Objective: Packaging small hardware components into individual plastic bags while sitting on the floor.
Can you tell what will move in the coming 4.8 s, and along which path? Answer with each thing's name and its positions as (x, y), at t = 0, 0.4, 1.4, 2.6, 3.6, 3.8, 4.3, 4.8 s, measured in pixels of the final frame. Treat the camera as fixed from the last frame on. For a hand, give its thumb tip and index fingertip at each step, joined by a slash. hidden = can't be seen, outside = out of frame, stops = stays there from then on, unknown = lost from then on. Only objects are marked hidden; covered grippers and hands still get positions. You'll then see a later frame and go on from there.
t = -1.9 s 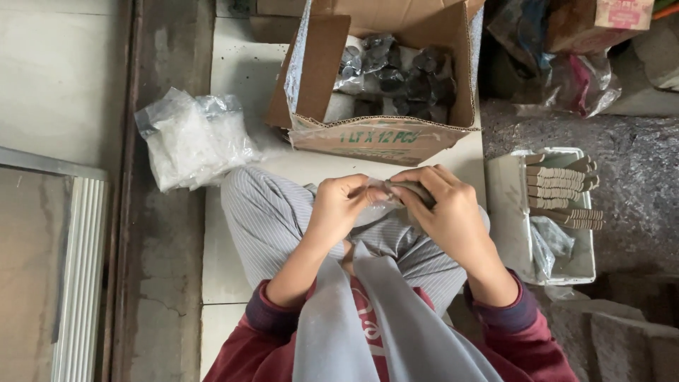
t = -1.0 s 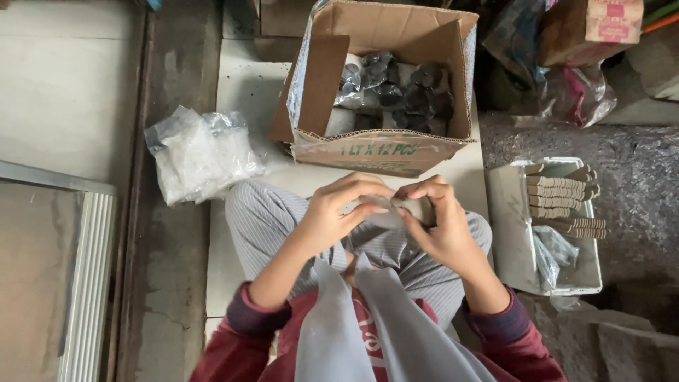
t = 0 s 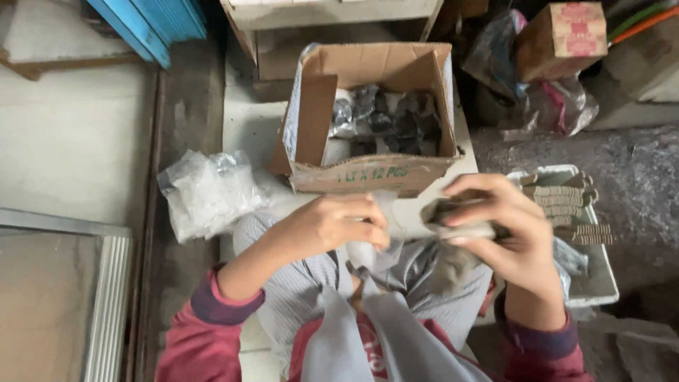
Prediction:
beige wiping cloth: (454, 239) (410, 240) (426, 223) (417, 208) (413, 234) (412, 237) (424, 230) (412, 237)
clear bag of white pieces: (371, 236) (371, 234) (384, 226) (372, 235) (369, 234) (378, 236) (376, 240) (375, 258)
left hand: (384, 240)/(387, 251) (379, 218)/(384, 234) (372, 203)/(368, 214) (375, 197)/(369, 205) (376, 192)/(365, 208) (381, 197)/(366, 211) (379, 201)/(372, 208) (387, 218)/(392, 221)
right hand: (447, 240)/(449, 226) (399, 225)/(399, 206) (401, 223)/(397, 214) (407, 219)/(401, 163) (397, 238)/(392, 187) (397, 245)/(390, 191) (408, 241)/(404, 178) (397, 246)/(413, 174)

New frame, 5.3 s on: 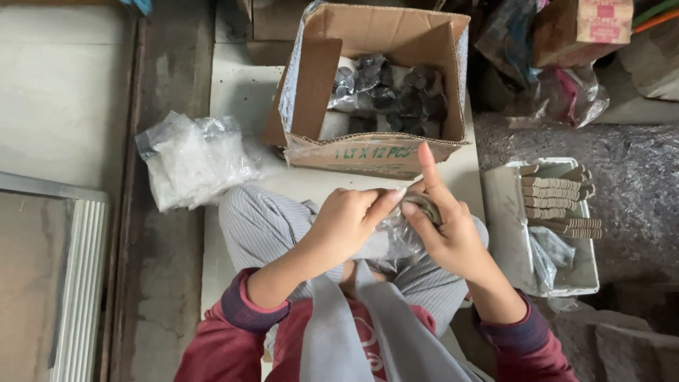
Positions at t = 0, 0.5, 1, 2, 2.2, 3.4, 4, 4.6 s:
beige wiping cloth: (421, 210) (421, 213) (422, 226) (398, 236) (393, 234) (408, 255) (417, 217) (425, 231)
clear bag of white pieces: (386, 238) (389, 230) (381, 229) (380, 222) (381, 224) (368, 244) (366, 219) (350, 229)
left hand: (399, 198)/(392, 211) (399, 192)/(389, 202) (406, 196)/(404, 188) (389, 187)/(376, 198) (388, 180)/(377, 191) (378, 195)/(381, 211) (324, 174)/(344, 191) (308, 210)/(330, 190)
right hand: (409, 210)/(424, 155) (398, 230)/(414, 177) (404, 228)/(411, 172) (380, 252)/(401, 169) (374, 255)/(408, 168) (408, 243)/(388, 207) (417, 212)/(430, 191) (425, 243)/(420, 223)

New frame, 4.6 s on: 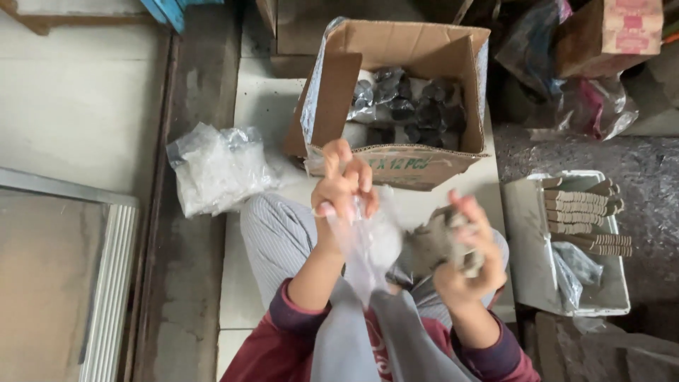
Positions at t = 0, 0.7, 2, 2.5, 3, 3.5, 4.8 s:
beige wiping cloth: (442, 242) (400, 206) (356, 214) (357, 249) (407, 231) (364, 225) (232, 178)
clear bag of white pieces: (368, 239) (351, 215) (336, 205) (339, 194) (350, 212) (318, 196) (199, 156)
left hand: (328, 219)/(349, 200) (285, 181)/(316, 186) (346, 194)/(363, 163) (342, 186)/(352, 161) (339, 192)/(372, 164) (296, 184)/(323, 155) (195, 174)/(166, 157)
right hand: (443, 255)/(438, 234) (404, 190)/(400, 180) (358, 249)/(343, 201) (349, 276)/(333, 253) (415, 232)/(398, 217) (358, 244)/(368, 212) (216, 179)/(222, 162)

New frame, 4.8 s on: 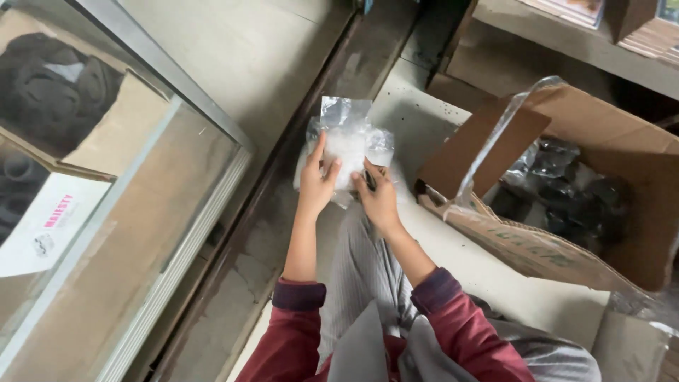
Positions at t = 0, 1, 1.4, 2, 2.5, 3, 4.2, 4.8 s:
beige wiping cloth: (367, 180) (529, 299) (666, 285) (553, 224) (593, 204) (673, 265) (545, 349) (516, 343)
clear bag of white pieces: (345, 143) (341, 158) stops
clear bag of white pieces: hidden hidden (601, 213) (525, 220) (541, 226) (626, 234) (541, 307) (558, 315)
open cardboard box with green print: (552, 191) (552, 191) (556, 193) (563, 194) (572, 190) stops
left hand: (338, 161)/(322, 134) (480, 206)/(495, 194) (556, 258)/(561, 251) (553, 257)/(556, 261) (554, 257)/(556, 257) (550, 266)/(557, 243) (503, 298)/(546, 302) (524, 286)/(563, 288)
right hand: (354, 175)/(364, 160) (525, 280)/(522, 281) (659, 267)/(652, 258) (508, 236)/(494, 237) (542, 217)/(539, 215) (658, 230)/(670, 232) (538, 340)/(543, 317) (510, 352)/(503, 335)

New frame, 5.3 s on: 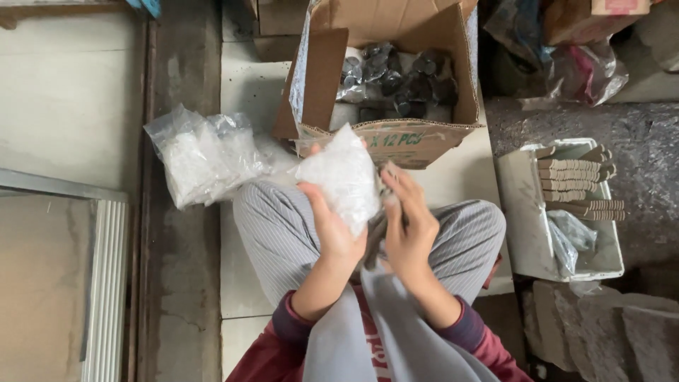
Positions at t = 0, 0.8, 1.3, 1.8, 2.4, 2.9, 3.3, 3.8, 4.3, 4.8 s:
beige wiping cloth: (388, 196) (390, 191) (374, 198) (359, 205) (394, 185) (404, 190) (360, 213) (394, 208) (395, 198) (398, 191)
clear bag of white pieces: (342, 178) (344, 176) (361, 200) (361, 176) (351, 182) (358, 188) (352, 174) (365, 187) (368, 167) (370, 189)
left hand: (299, 178)/(320, 140) (301, 170)/(327, 138) (344, 191)/(365, 180) (336, 183)/(356, 164) (319, 178)/(330, 159) (334, 161)/(344, 148) (338, 164)/(350, 153) (340, 163)/(340, 149) (384, 176)/(353, 155) (331, 168)/(371, 162)
right hand: (392, 192)/(385, 171) (391, 186)/(383, 167) (379, 180)/(366, 168) (367, 208)/(354, 205) (397, 171)/(385, 159) (406, 170)/(397, 151) (361, 224)/(350, 214) (399, 192)/(396, 179) (398, 203)/(400, 201) (399, 203)/(400, 173)

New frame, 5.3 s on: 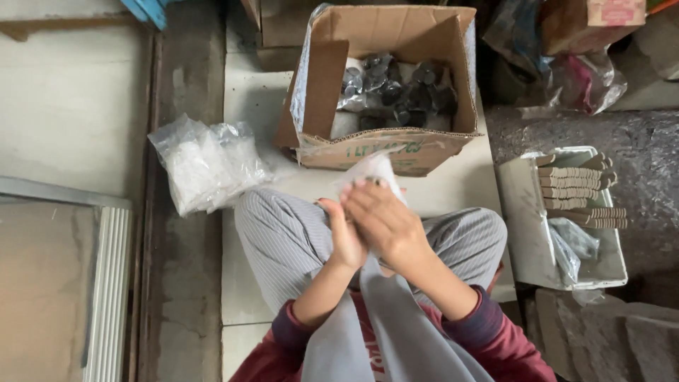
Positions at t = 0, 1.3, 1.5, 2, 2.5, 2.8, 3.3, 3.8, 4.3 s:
beige wiping cloth: hidden (389, 230) (411, 220) (380, 217) (394, 217) (383, 217) (421, 190) (416, 221) (404, 215)
clear bag of white pieces: (371, 178) (339, 192) (342, 193) (321, 176) (322, 180) (322, 188) (325, 180) (350, 189) (354, 192)
left hand: (327, 199)/(370, 182) (305, 193)/(353, 168) (304, 195)/(348, 164) (279, 189)/(316, 149) (279, 185)/(310, 148) (285, 212)/(311, 167) (277, 186)/(311, 152) (313, 174)/(348, 163) (319, 174)/(358, 166)
right hand: (350, 217)/(342, 200) (416, 185)/(399, 198) (428, 174)/(414, 179) (382, 202)/(388, 192) (401, 199)/(385, 198) (375, 208)/(384, 182) (417, 211)/(424, 177) (408, 245)/(411, 231) (399, 222)/(396, 215)

